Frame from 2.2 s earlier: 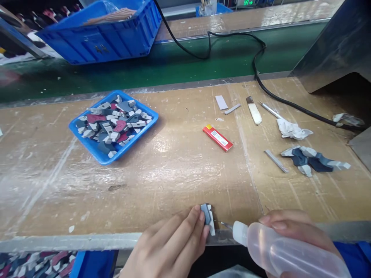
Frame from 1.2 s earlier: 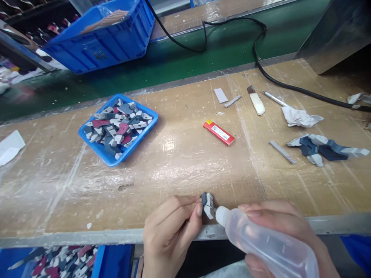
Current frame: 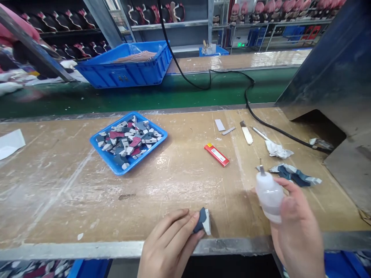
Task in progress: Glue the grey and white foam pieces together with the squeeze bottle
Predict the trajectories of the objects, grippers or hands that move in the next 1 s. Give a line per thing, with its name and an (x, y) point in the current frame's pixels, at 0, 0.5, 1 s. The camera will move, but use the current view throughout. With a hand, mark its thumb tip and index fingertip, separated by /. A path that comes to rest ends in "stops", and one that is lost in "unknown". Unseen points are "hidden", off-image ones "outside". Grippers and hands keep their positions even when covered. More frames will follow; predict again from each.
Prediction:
translucent squeeze bottle: (270, 196) (247, 201) (247, 201)
grey and white foam piece: (203, 222) (214, 259) outside
left hand: (195, 233)/(200, 219) (200, 263)/(203, 247) outside
right hand: (274, 198)/(269, 184) (269, 262)/(260, 232) outside/(221, 274)

